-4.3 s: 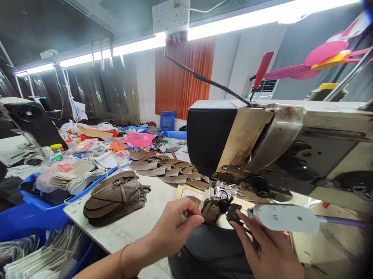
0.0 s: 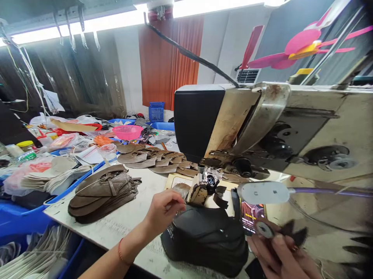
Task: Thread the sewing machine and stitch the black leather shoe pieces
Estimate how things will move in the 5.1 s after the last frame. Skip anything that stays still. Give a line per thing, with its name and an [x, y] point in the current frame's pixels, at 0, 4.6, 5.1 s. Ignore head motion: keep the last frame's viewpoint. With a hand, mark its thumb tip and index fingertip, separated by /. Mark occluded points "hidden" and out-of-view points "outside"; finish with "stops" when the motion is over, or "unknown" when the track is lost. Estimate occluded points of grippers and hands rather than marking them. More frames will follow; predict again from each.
small metal bobbin with case: [264, 229] [230, 243] [213, 219]
left hand: [188, 204]/[188, 209] [225, 242]/[233, 240] [210, 219]/[213, 216]

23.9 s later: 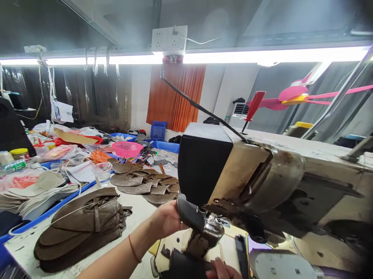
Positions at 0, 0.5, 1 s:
black leather shoe piece: [191, 213] [186, 245] [164, 253]
left hand: [182, 214]/[191, 205] [176, 236]/[179, 227] [145, 246]/[148, 236]

